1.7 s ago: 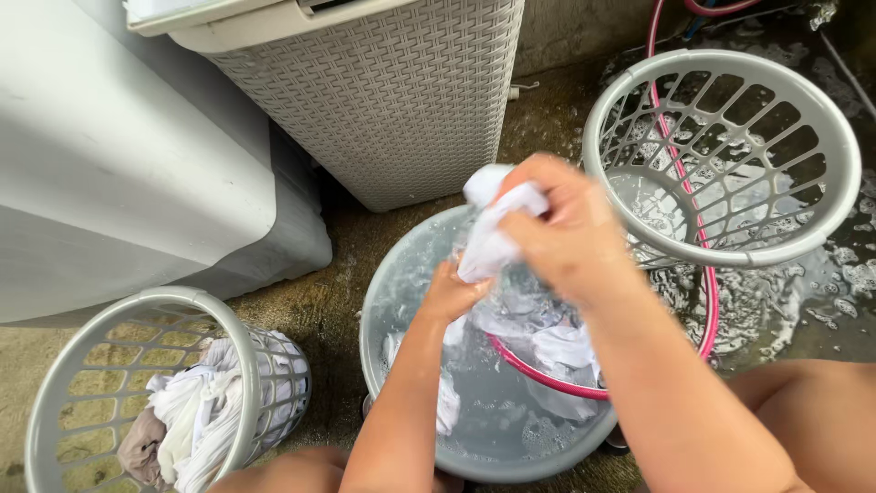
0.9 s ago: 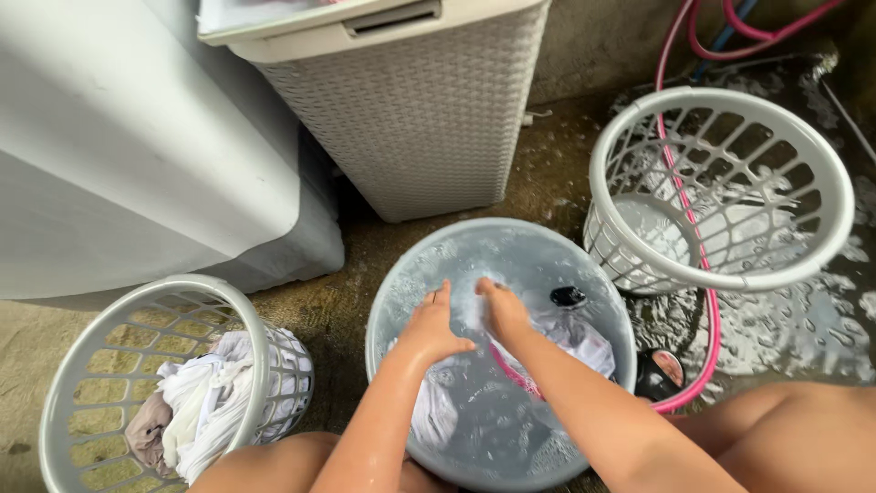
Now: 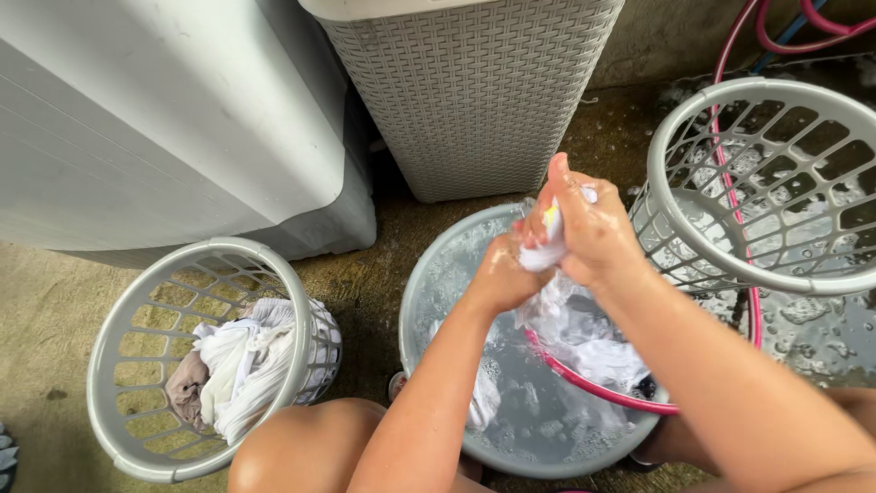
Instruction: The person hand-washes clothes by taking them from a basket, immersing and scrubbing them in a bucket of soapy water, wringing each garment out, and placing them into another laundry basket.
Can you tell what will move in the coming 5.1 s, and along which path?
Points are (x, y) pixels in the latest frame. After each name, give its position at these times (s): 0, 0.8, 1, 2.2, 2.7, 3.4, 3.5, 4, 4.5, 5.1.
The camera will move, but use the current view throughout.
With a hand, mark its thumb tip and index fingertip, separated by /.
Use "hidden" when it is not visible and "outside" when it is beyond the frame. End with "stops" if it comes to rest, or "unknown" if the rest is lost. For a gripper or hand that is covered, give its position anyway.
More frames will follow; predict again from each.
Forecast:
white garment with yellow and orange print: (547, 240) (461, 223) (437, 225) (535, 278) (475, 316) (516, 258) (513, 262) (516, 266) (477, 306) (503, 289)
left hand: (554, 261)/(553, 246) (485, 199)/(486, 219) (450, 193)/(462, 220) (552, 286)/(544, 297) (483, 304)/(459, 309) (490, 246)/(488, 240) (485, 244)/(489, 245) (524, 261)/(518, 263) (474, 272)/(455, 283) (446, 200)/(463, 203)
right hand: (562, 160)/(550, 208) (487, 298)/(490, 276) (475, 278)/(491, 258) (496, 385)/(519, 381) (511, 353)/(521, 346) (580, 210)/(556, 221) (565, 218)/(543, 227) (497, 372)/(505, 365) (487, 344)/(507, 309) (510, 284)/(486, 287)

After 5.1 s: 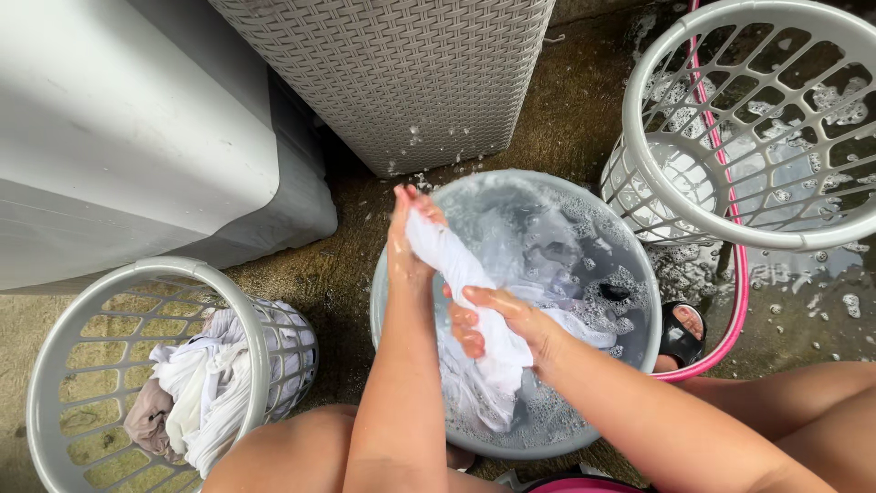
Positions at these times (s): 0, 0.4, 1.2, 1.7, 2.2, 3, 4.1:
white garment with yellow and orange print: (468, 288) (460, 302) (462, 290) (457, 289) (466, 272) (482, 300) (197, 381)
white garment with black lettering: (476, 394) (476, 394) (476, 394) (476, 394) (476, 394) (476, 394) (490, 375)
left hand: (395, 193)/(415, 194) (423, 243)/(421, 257) (397, 198)/(412, 182) (419, 227)/(414, 237) (427, 280)/(455, 233) (492, 212)/(495, 233) (473, 320)/(452, 302)
right hand: (472, 287)/(447, 292) (474, 332)/(485, 310) (477, 288)/(435, 286) (478, 323)/(482, 298) (496, 217)/(472, 226) (459, 417)/(475, 396) (352, 259)/(352, 244)

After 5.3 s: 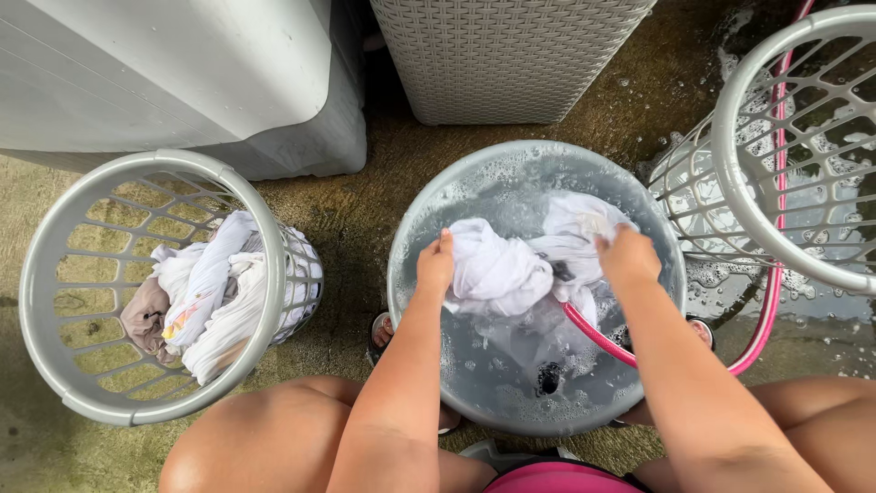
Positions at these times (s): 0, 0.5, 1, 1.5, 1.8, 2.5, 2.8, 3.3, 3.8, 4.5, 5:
white garment with black lettering: (498, 270) (496, 273) (486, 269) (579, 317) (702, 361) (520, 254) (495, 233) (501, 237) (498, 210) (596, 234) hidden
left hand: (456, 235)/(453, 241) (466, 225)/(466, 228) (398, 145)/(406, 167) (450, 175)/(432, 173) (345, 143)/(337, 153) (520, 229)/(512, 227) (460, 255)/(462, 255) (477, 220)/(470, 222) (470, 268)/(460, 214) (423, 220)/(443, 171) (401, 155)/(424, 38)
right hand: (592, 242)/(609, 239) (528, 279)/(536, 257) (534, 270)/(535, 245) (567, 213)/(561, 195) (748, 150)/(751, 132) (555, 192)/(544, 178) (534, 257)/(530, 244) (532, 234)/(532, 240) (529, 242)/(532, 217) (591, 196)/(592, 167) (774, 125)/(798, 42)

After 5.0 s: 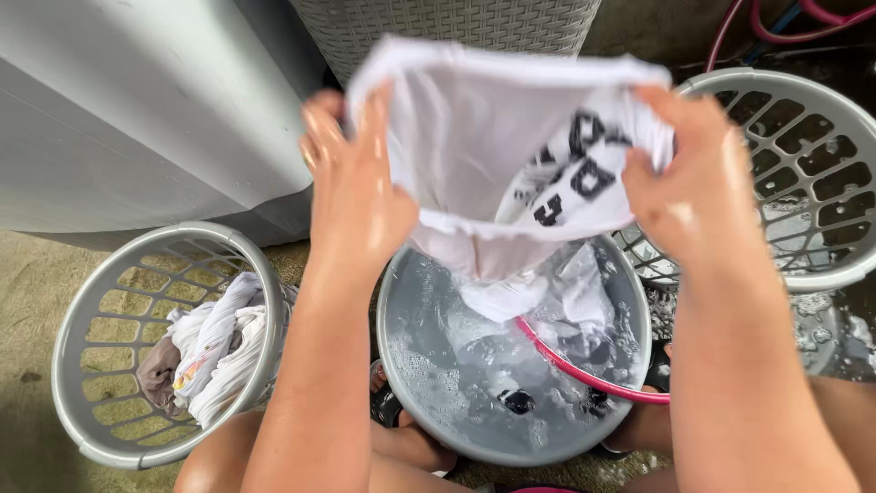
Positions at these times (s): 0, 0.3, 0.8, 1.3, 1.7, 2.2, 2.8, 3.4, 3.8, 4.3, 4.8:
white garment with black lettering: (506, 164) (491, 279) (484, 287) (478, 252) (481, 318) (477, 245) (526, 250) (469, 213) (465, 239) (491, 257) (475, 252)
left hand: (375, 199)/(386, 121) (464, 305)/(453, 264) (457, 340)/(453, 306) (413, 187)/(434, 180) (492, 251)/(464, 193) (505, 298)/(467, 235) (521, 263)/(495, 173) (393, 233)/(454, 203) (421, 197)/(446, 182) (440, 211)/(446, 204) (449, 205)/(440, 195)
right hand: (634, 161)/(636, 107) (528, 304)/(526, 254) (526, 315)/(517, 290) (561, 186)/(538, 184) (501, 258)/(496, 241) (493, 186)/(485, 163) (481, 296)/(526, 220) (507, 197)/(518, 184) (488, 296)/(506, 259) (523, 228)/(533, 240) (552, 217)/(515, 218)

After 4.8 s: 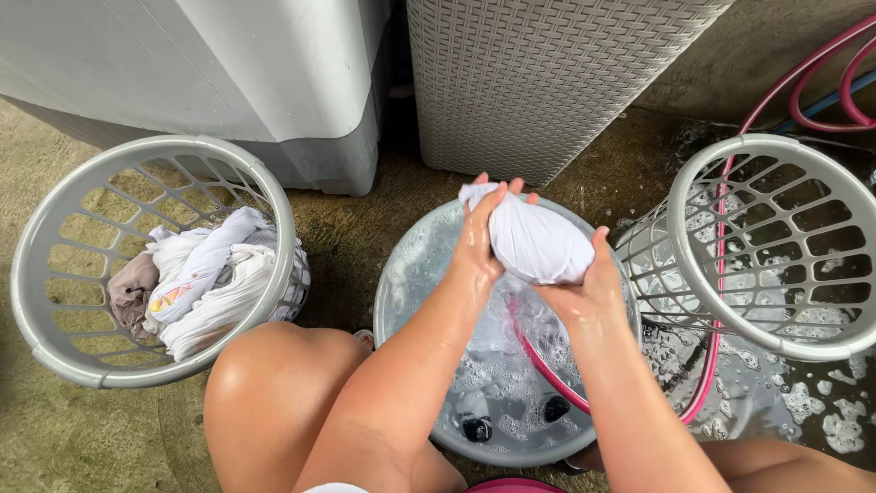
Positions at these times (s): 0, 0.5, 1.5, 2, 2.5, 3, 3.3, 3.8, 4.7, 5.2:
white garment with black lettering: (534, 240) (531, 291) (480, 276) (511, 261) (513, 303) (536, 314) (509, 324) (233, 254) stops
pale lavender-white garment: (513, 318) (513, 318) (513, 318) (513, 318) (513, 318) (513, 318) (513, 318) (513, 318) (532, 277) (517, 268)
left hand: (499, 188)/(487, 175) (557, 257)/(555, 273) (456, 252)/(452, 262) (500, 224)/(498, 214) (537, 248)/(539, 268) (547, 322)/(541, 313) (523, 328)/(507, 316) (475, 278)/(453, 258) (459, 274)/(440, 264) (523, 309)/(472, 251)
right hand: (602, 226)/(560, 219) (501, 350)/(513, 352) (505, 262)/(491, 259) (557, 243)/(519, 239) (504, 349)/(499, 334) (470, 389)/(470, 383) (451, 391)/(447, 380) (320, 188)/(348, 159) (491, 299)/(501, 272) (513, 247)/(509, 238)

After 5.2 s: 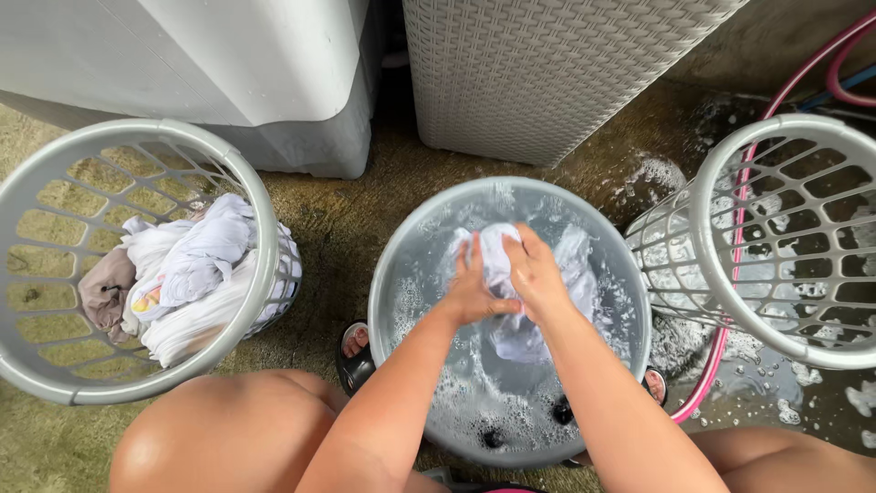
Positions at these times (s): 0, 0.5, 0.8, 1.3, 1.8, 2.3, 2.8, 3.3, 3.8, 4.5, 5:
pale lavender-white garment: (513, 274) (629, 268) (569, 252) (514, 253) (519, 275) (500, 328) (545, 275) (506, 274) (504, 294) (565, 274) (555, 262)
left hand: (520, 307)/(467, 243) (542, 259)/(527, 203) (552, 248)/(545, 168) (461, 219)/(499, 210) (495, 223)/(521, 217) (523, 265)/(526, 280) (472, 219)/(492, 202) (481, 302)/(483, 252) (488, 321)/(486, 264) (519, 268)/(507, 196) (453, 202)/(489, 200)
right hand: (510, 244)/(507, 232) (694, 244)/(716, 221) (516, 279)/(533, 251) (527, 264)/(577, 221) (577, 257)/(539, 244) (485, 340)/(492, 340) (626, 278)/(630, 270) (564, 307)/(578, 275) (535, 292)/(536, 281) (508, 314)/(550, 241) (511, 232)/(546, 206)

